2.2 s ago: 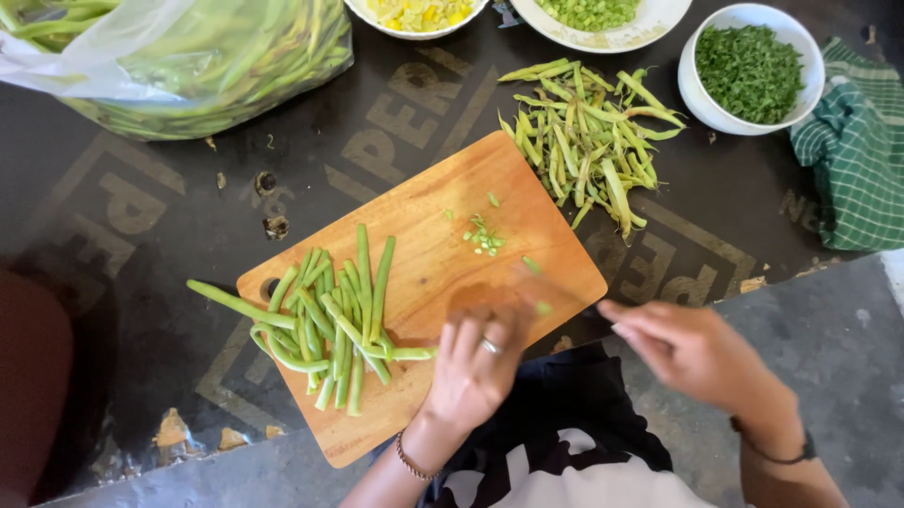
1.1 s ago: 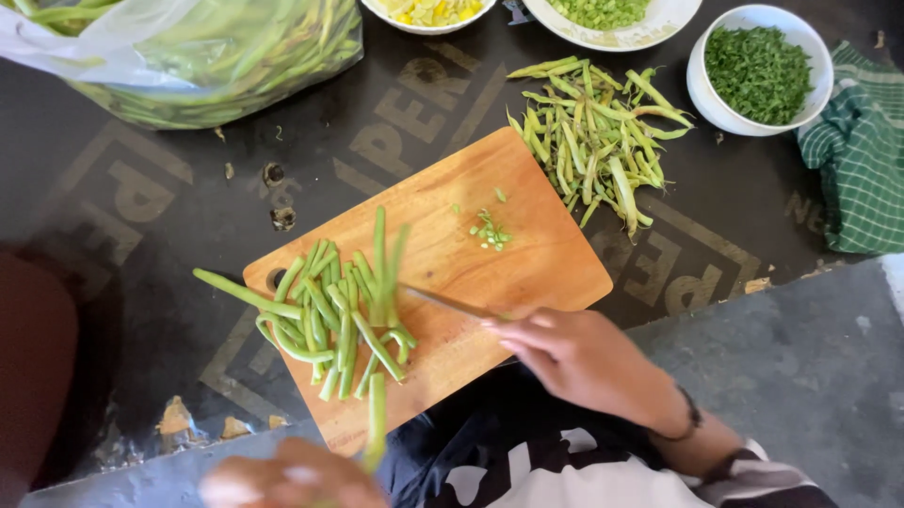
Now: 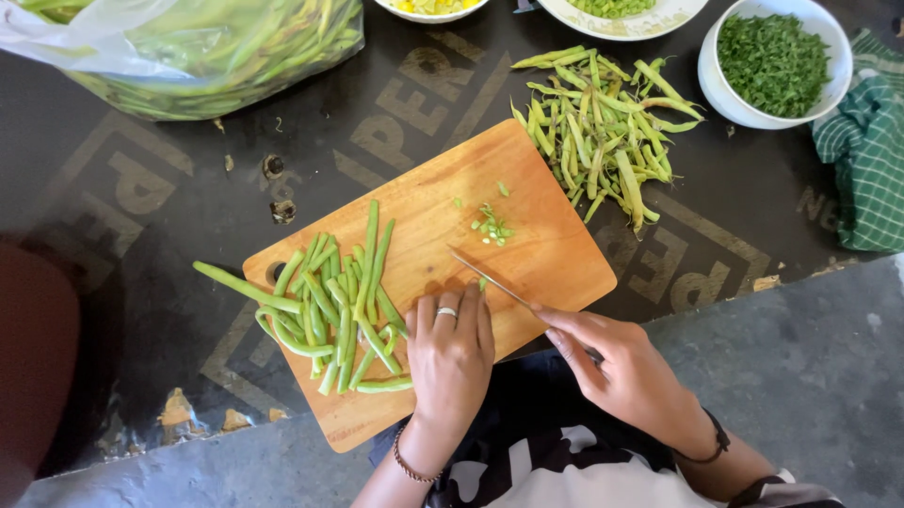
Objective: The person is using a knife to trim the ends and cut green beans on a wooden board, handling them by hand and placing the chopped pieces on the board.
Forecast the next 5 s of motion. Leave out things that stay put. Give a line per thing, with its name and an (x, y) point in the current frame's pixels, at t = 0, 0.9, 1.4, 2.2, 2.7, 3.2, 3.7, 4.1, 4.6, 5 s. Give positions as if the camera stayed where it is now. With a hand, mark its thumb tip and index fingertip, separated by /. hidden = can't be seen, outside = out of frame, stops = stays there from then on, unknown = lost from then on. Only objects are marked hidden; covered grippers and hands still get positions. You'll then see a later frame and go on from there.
small kitchen knife: (520, 301) (510, 304) (517, 306) (482, 286) (554, 291) (541, 239) (541, 295) (520, 302) (490, 287) (505, 298)
left hand: (481, 301)/(473, 283) (479, 305)/(470, 283) (482, 303)/(470, 285) (480, 306)/(468, 286) (464, 311)/(454, 295) (493, 323)/(482, 298) (485, 297)/(476, 276) (485, 306)/(479, 277) (485, 316)/(477, 281) (483, 304)/(475, 284)
right hand: (552, 340)/(538, 306) (545, 350)/(526, 315) (548, 346)/(535, 315) (524, 326)/(499, 291) (588, 325)/(571, 297) (568, 269)/(550, 237) (565, 337)/(561, 301) (553, 346)/(543, 317) (533, 336)/(506, 289) (551, 349)/(521, 302)

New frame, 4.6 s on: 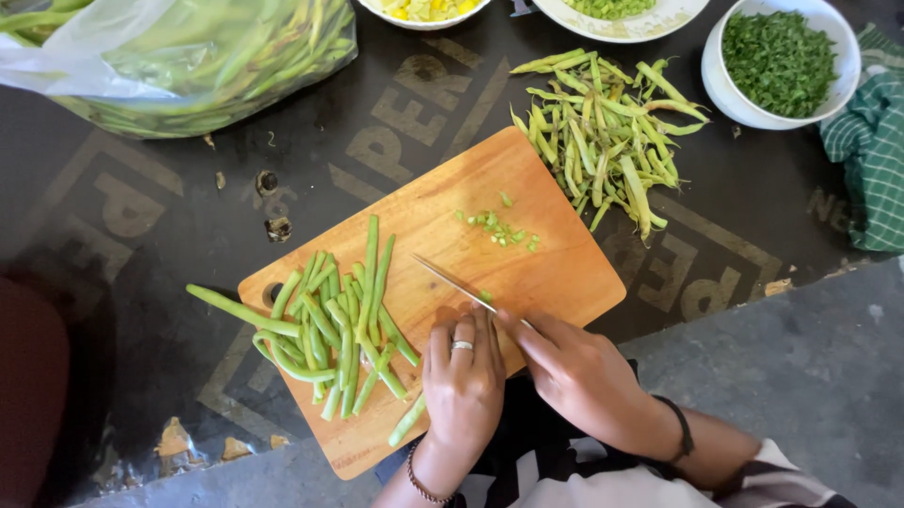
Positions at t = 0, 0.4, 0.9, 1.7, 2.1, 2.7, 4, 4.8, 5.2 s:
small kitchen knife: (489, 308) (505, 319) (510, 280) (512, 322) (487, 306) (530, 315) (475, 309) (568, 298) (584, 278)
left hand: (485, 338)/(476, 303) (482, 327)/(474, 306) (482, 325)/(472, 307) (480, 327)/(474, 312) (483, 341)/(476, 312) (486, 331)/(477, 314) (490, 333)/(478, 318) (486, 340)/(482, 320) (480, 358)/(484, 316)
right hand: (534, 356)/(505, 310) (553, 369)/(521, 323) (541, 319)/(530, 290) (544, 362)/(546, 335) (518, 343)/(508, 323) (564, 341)/(570, 335) (525, 351)/(497, 320) (595, 317)/(590, 306) (620, 289)/(605, 279)

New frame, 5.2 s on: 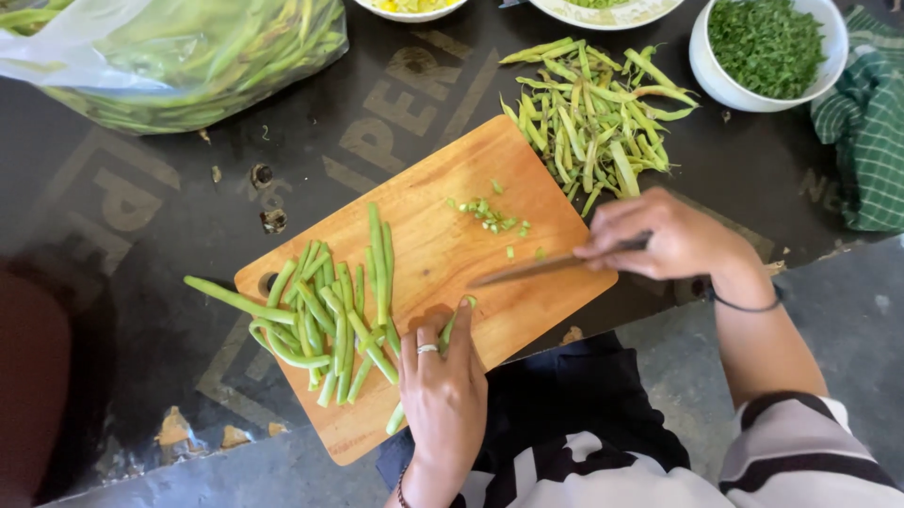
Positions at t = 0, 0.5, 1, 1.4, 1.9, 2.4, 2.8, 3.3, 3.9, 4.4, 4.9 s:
small kitchen knife: (562, 261) (510, 289) (503, 302) (465, 292) (495, 297) (495, 306) (490, 309) (457, 295) (478, 307) (463, 292) (467, 300)
left hand: (461, 342)/(462, 300) (460, 325)/(454, 297) (461, 326)/(455, 298) (467, 334)/(455, 298) (458, 321)/(456, 301) stops
right hand: (598, 271)/(583, 261) (543, 310)/(535, 297) (534, 330)/(526, 316) (498, 322)/(480, 302) (526, 321)/(520, 308) (531, 333)/(519, 319) (529, 338)/(520, 320) (499, 334)/(472, 300) (520, 337)/(503, 317) (506, 319)/(487, 300) (505, 330)/(491, 311)

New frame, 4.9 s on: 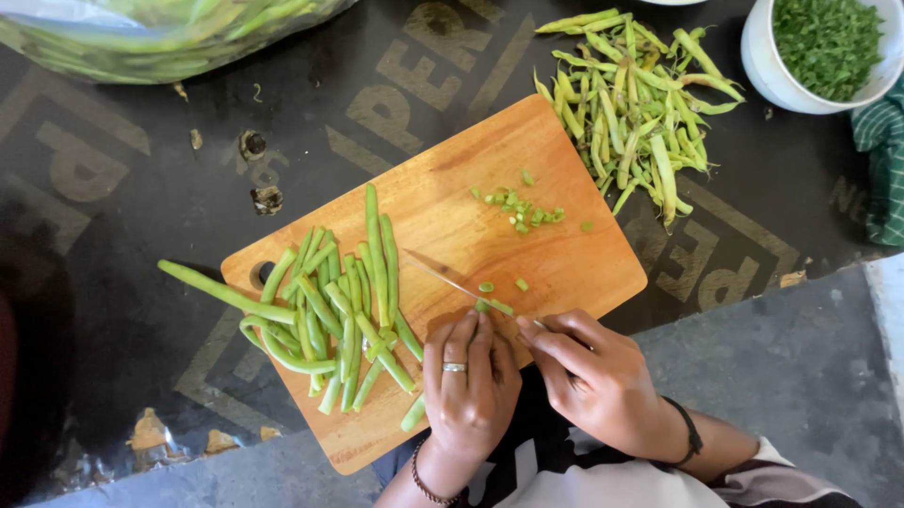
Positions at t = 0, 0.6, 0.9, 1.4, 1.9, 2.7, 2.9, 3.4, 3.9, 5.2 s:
small kitchen knife: (494, 306) (497, 311) (483, 303) (508, 311) (506, 319) (494, 310) (490, 309) (523, 296) (505, 316) (479, 310)
right hand: (534, 341)/(524, 322) (539, 343)/(525, 325) (524, 342)/(506, 318) (546, 347)/(533, 330) (544, 355)/(535, 338) (530, 352)/(515, 324) (525, 355)/(513, 325) (554, 332)/(542, 311) (539, 349)/(534, 331) (525, 356)/(504, 325)

